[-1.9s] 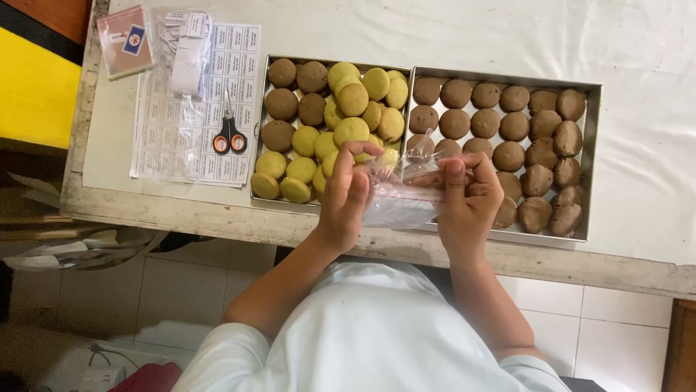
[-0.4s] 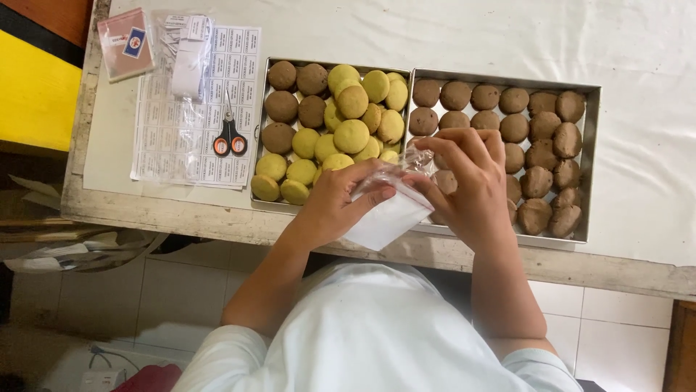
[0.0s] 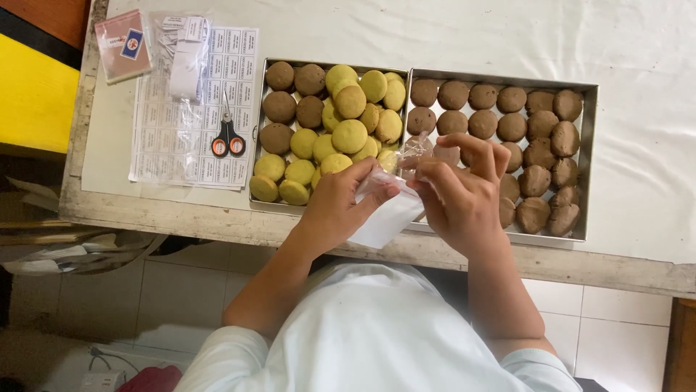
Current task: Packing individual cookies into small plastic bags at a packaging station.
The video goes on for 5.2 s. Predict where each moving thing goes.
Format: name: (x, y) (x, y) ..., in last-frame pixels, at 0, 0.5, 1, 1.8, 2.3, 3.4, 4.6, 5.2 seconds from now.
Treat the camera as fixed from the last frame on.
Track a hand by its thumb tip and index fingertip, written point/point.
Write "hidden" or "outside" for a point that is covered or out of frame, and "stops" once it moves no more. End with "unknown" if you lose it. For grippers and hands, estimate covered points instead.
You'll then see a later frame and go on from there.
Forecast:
pack of small clear bags with red strip: (383, 209) (387, 221) (393, 217) (389, 210) (390, 217) (381, 229) (178, 171) (183, 122)
single small clear plastic bag: hidden hidden (416, 181) (422, 187) (419, 175) (492, 160) (464, 153) (464, 153)
left hand: (395, 190)/(381, 187) (399, 194)/(396, 180) (404, 192)/(391, 186) (384, 170)/(380, 172) (406, 185)/(396, 171) (388, 230)/(395, 192) (169, 152)/(168, 157) (161, 107)/(154, 86)
right hand: (411, 175)/(421, 183) (405, 184)/(415, 187) (415, 191)/(429, 186) (452, 207)/(446, 219) (410, 182)/(418, 179) (544, 114)/(546, 114) (492, 137)/(502, 137) (491, 137)/(496, 138)

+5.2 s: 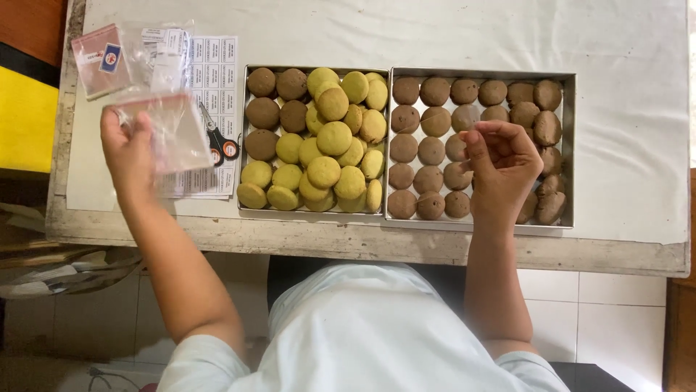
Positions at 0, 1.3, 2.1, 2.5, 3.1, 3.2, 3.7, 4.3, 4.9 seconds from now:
pack of small clear bags with red strip: (165, 133) (220, 74) stops
single small clear plastic bag: (446, 147) (387, 161) (370, 160) (364, 158) (363, 155) (363, 155) (366, 155) (371, 159) (379, 156)
round brown cookie: (405, 120) (405, 120) (405, 120) (405, 120) (404, 112) (405, 112) (430, 114) (416, 144) (426, 148)
left hand: (142, 118)/(134, 98) (385, 160)/(371, 121) (369, 164)/(350, 128) (359, 164)/(341, 129) (360, 161)/(341, 126) (361, 161)/(342, 125) (365, 158)/(349, 121) (378, 169)/(372, 141) (384, 167)/(382, 141)
right hand: (471, 130)/(476, 130) (418, 151)/(419, 139) (444, 136)/(448, 124) (407, 127)/(424, 112) (403, 121)/(423, 108) (405, 117)/(421, 108) (443, 124)/(462, 100) (425, 153)/(437, 127) (436, 153)/(444, 133)

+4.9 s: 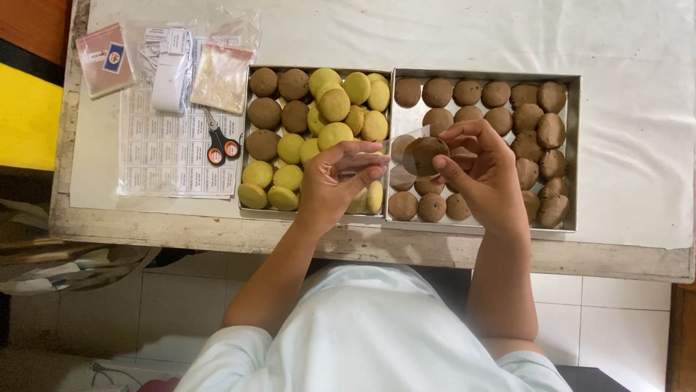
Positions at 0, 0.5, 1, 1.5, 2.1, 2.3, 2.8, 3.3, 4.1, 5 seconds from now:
single small clear plastic bag: (380, 160) (382, 162) (374, 164) (373, 155) (380, 159) (382, 157) (379, 160) (396, 158) (408, 170) (409, 186)
round brown cookie: (425, 156) (426, 154) (445, 143) (468, 138) (463, 149) (454, 151) (442, 151) (425, 159) (400, 172) (400, 177)
left hand: (385, 171)/(383, 145) (390, 171)/(390, 141) (382, 163)/(380, 135) (381, 161)/(366, 135) (389, 157)/(387, 141) (393, 164)/(380, 141) (393, 168)/(387, 145) (393, 165)/(394, 143) (397, 162)/(406, 140) (403, 176)/(410, 145)
right hand: (437, 157)/(445, 137) (440, 156)/(448, 136) (465, 142)/(470, 124) (476, 163)/(478, 124) (462, 150)/(465, 150) (452, 153)/(456, 149) (438, 152)/(445, 149) (423, 161)/(431, 154) (435, 142)/(417, 154) (423, 182)/(414, 173)

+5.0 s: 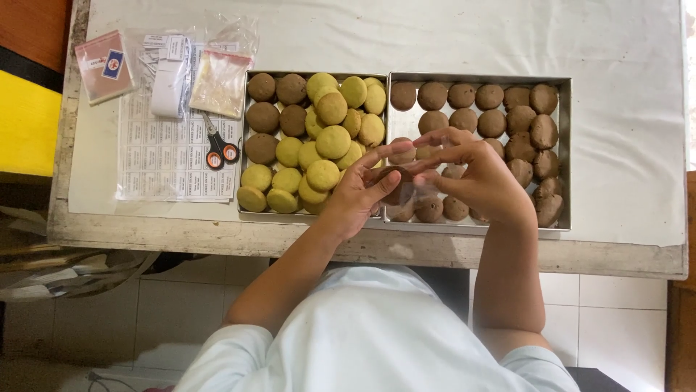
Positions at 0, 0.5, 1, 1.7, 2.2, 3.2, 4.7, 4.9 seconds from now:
single small clear plastic bag: (405, 185) (401, 189) (402, 186) (415, 168) (391, 172) (398, 166) (431, 61) (426, 58)
round brown cookie: (396, 175) (395, 172) (394, 171) (404, 172) (394, 188) (395, 181) (432, 71) (427, 68)
long clear bag of paper labels: (165, 98) (165, 98) (165, 98) (165, 98) (165, 98) (165, 98) (147, 119) (141, 126)
left hand: (398, 176)/(405, 146) (402, 181)/(408, 156) (404, 178)/(406, 163) (385, 170)/(414, 159) (367, 166)/(419, 205) (382, 162)/(403, 157) (116, 97)/(110, 100) (102, 108)/(87, 114)
right hand: (418, 181)/(410, 173) (407, 171)/(411, 164) (408, 175)/(410, 168) (426, 181)/(421, 123) (406, 171)/(407, 163) (418, 161)/(416, 166) (448, 52)/(451, 53) (443, 51)/(446, 50)

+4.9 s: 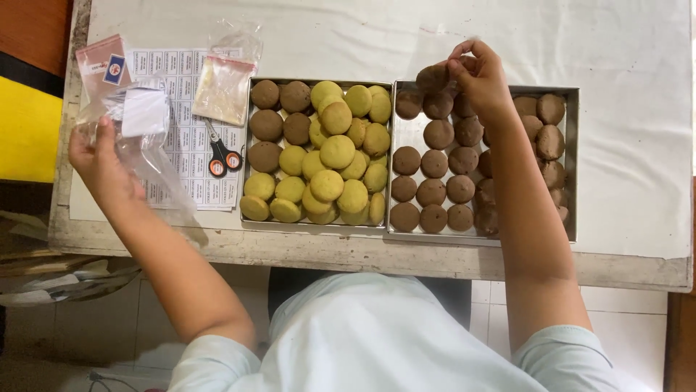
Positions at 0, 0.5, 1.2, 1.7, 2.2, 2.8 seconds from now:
single small clear plastic bag: (433, 70) (435, 46) (441, 65) stops
round brown cookie: (433, 77) (436, 53) (438, 69) stops
long clear bag of paper labels: (144, 136) (136, 146) (299, 129) (475, 221) (494, 255) (426, 205)
left hand: (104, 119)/(89, 124) (97, 156)/(94, 162) (265, 151)/(227, 147) (311, 165)/(355, 125) (403, 227)/(442, 182) (327, 175)/(329, 154)
right hand: (449, 61)/(453, 61) (455, 33)/(455, 31) (373, 175)/(378, 157) (502, 235)/(516, 228) outside (568, 180)/(587, 196)

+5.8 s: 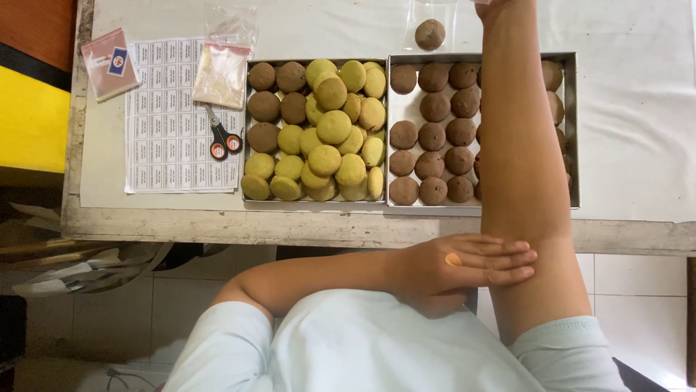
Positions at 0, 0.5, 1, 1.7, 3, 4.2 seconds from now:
long clear bag of paper labels: (484, 2) hidden hidden (367, 124) (388, 124) (402, 123)
left hand: (471, 281)/(524, 279) (496, 316)/(553, 284) (454, 203)/(441, 172) (244, 131)/(266, 100) (316, 120)/(334, 98) (315, 118)/(349, 110)

